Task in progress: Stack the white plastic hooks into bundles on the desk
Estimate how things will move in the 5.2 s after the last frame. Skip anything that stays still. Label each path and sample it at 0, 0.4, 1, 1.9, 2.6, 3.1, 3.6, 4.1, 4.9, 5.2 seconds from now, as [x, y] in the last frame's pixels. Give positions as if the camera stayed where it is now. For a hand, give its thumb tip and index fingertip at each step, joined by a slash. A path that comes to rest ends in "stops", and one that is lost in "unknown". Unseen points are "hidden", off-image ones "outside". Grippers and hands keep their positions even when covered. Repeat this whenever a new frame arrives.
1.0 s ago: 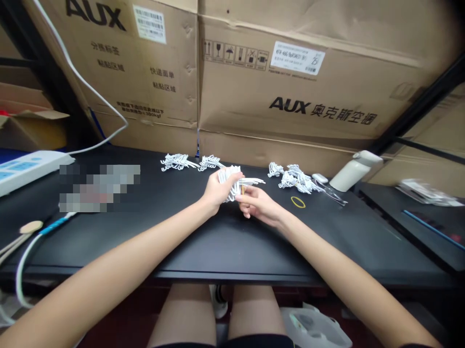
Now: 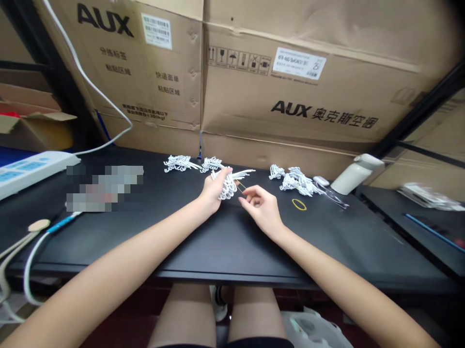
bundle of white plastic hooks: [227, 185] [228, 187] [232, 190] [236, 192] [243, 201] [244, 204] [240, 199] [251, 205] [246, 199] [247, 201]
yellow rubber band: [240, 188] [242, 189] [246, 189] [259, 192] [261, 195] [265, 201] [261, 191] [246, 193] hidden hidden
left hand: [232, 169]/[232, 173] [234, 172]/[234, 176] [244, 177]/[240, 182] [250, 183]/[246, 186] [259, 198]/[261, 195] [259, 203]/[264, 201] [253, 205]/[257, 193] [255, 217]/[255, 209] [253, 221]/[252, 197] [253, 219]/[252, 197]
right hand: [241, 200]/[241, 196] [244, 199]/[241, 201] [251, 194]/[249, 194] [268, 183]/[266, 185] [264, 186]/[262, 188] [267, 180]/[270, 185] [266, 185]/[274, 184] [242, 212]/[244, 190] [239, 208]/[242, 195] [247, 211]/[240, 195]

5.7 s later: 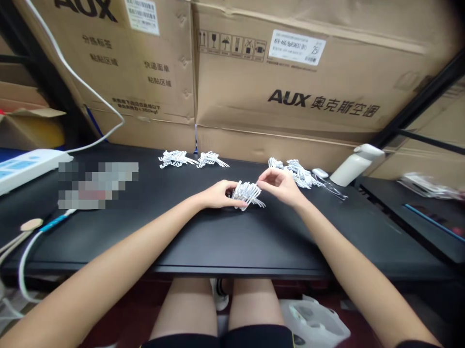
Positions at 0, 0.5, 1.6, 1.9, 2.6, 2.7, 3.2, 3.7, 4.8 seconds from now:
bundle of white plastic hooks: [246, 194] [241, 189] [239, 184] [246, 186] [243, 181] [244, 181] [236, 171] [240, 177] [268, 169]
left hand: [248, 208]/[250, 198] [246, 197]/[248, 190] [245, 191]/[246, 184] [236, 184]/[247, 178] [246, 188]/[242, 172] [245, 186]/[242, 172] [239, 180]/[232, 164] [233, 180]/[242, 170] [229, 184]/[231, 180]
right hand: [258, 184]/[261, 182] [252, 192]/[251, 194] [262, 173]/[261, 178] [251, 180]/[250, 180] [252, 185]/[253, 178] [252, 184]/[253, 177] [260, 174]/[260, 170] [257, 178]/[253, 176] [274, 179]/[281, 183]

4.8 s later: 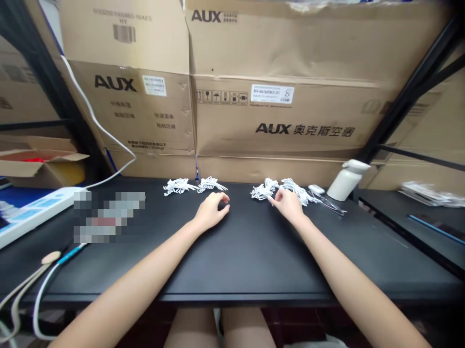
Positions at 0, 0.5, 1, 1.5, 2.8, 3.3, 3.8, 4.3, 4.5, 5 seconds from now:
small pile of white plastic hooks: [209, 184] [209, 184] [209, 184] [214, 187] [223, 209] [228, 212] [227, 213] [226, 212] stops
white plastic hook: hidden hidden hidden hidden hidden hidden [248, 210] [254, 193] [244, 190] [232, 186]
left hand: [228, 207]/[229, 203] [221, 200]/[221, 192] [213, 198]/[210, 185] [213, 197]/[213, 194] [230, 202]/[231, 199] [237, 218]/[239, 203] [236, 218]/[236, 206] [239, 218]/[237, 204] [239, 207]/[237, 198] [234, 195]/[231, 197]
right hand: [271, 199]/[277, 203] [264, 196]/[275, 205] [259, 200]/[270, 207] [258, 202]/[269, 209] [249, 209]/[253, 214] [249, 212]/[248, 215] [265, 218]/[264, 219] [267, 200]/[269, 202] [259, 197]/[261, 200] [254, 199]/[253, 201]

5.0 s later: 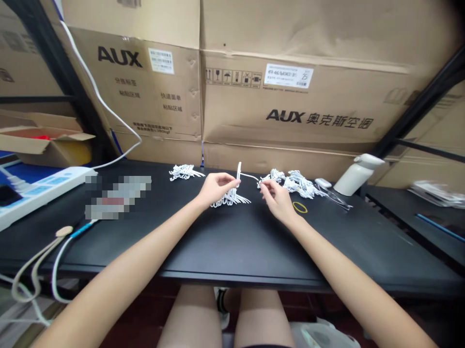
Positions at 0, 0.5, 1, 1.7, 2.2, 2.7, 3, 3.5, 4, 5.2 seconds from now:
white plastic hook: [239, 173] [243, 180] [240, 179] [241, 177] [245, 181] [245, 182] [247, 183] [247, 184] [249, 180] [245, 184]
white plastic hook: hidden hidden [250, 196] [265, 171] [252, 181] [250, 183] [249, 185] [249, 185] [251, 180] [247, 185]
left hand: [240, 182]/[237, 184] [241, 189]/[237, 188] [240, 187]/[233, 189] [240, 185]/[232, 188] [243, 190]/[235, 191] [243, 189]/[237, 191] [245, 193]/[240, 193] [247, 198]/[243, 195] [245, 191]/[240, 187] [246, 192]/[245, 189]
right hand: [260, 187]/[259, 189] [244, 211]/[239, 194] [258, 201]/[254, 199] [270, 180]/[274, 177] [259, 189]/[262, 185] [258, 191]/[261, 186] [258, 192]/[260, 188] [258, 190]/[260, 188] [258, 190]/[257, 190] [256, 192]/[253, 194]

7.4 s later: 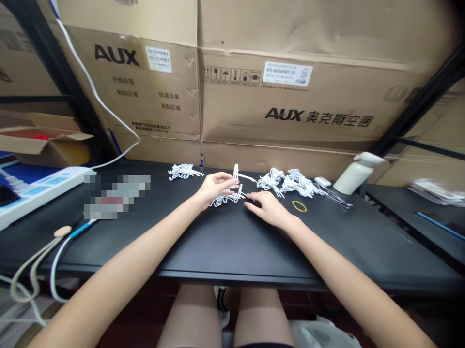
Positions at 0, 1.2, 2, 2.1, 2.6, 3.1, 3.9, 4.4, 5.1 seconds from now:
white plastic hook: [236, 173] [240, 176] [248, 185] [248, 185] [250, 187] [250, 185] [249, 183] [251, 184] [247, 181]
white plastic hook: [237, 174] [241, 177] [248, 186] [249, 186] [250, 188] [251, 186] [250, 184] [251, 185] [249, 181]
white plastic hook: [241, 193] [266, 180] [271, 189] [267, 192] [253, 197] [251, 198] [267, 186] [257, 195] [255, 187]
left hand: [239, 181]/[236, 181] [243, 185]/[238, 183] [248, 196]/[244, 193] [248, 197]/[245, 193] [248, 203]/[245, 195] [247, 196]/[245, 192] [247, 196]/[243, 191] [247, 202]/[244, 193] [246, 194]/[242, 188]
right hand: [247, 205]/[244, 200] [261, 182]/[265, 183] [270, 176]/[269, 185] [268, 176]/[266, 186] [257, 187]/[260, 202] [251, 195]/[248, 194] [266, 180]/[266, 183] [258, 186]/[259, 187] [262, 184]/[262, 182]

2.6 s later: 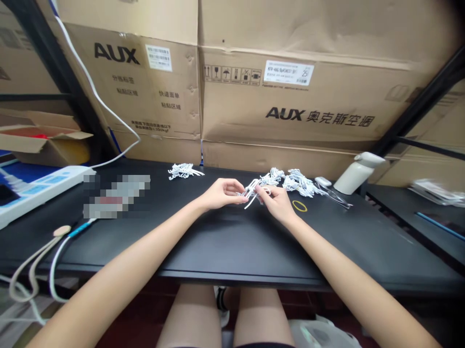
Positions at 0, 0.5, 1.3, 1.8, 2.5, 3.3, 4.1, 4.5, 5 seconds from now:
white plastic hook: [253, 197] [251, 197] [267, 186] [257, 194] [255, 187] [256, 193] [253, 194] [251, 192] [251, 190]
left hand: [248, 202]/[245, 195] [247, 196]/[245, 192] [248, 195]/[244, 190] [248, 202]/[244, 192] [246, 194]/[242, 188] [245, 188]/[244, 188] [247, 195]/[247, 190] stops
right hand: [257, 187]/[260, 201] [251, 195]/[248, 194] [267, 180]/[267, 183] [258, 185]/[259, 187] [262, 184]/[263, 182] [262, 187]/[259, 186] [257, 186]/[254, 191] [256, 188]/[256, 188] [255, 191]/[254, 190]

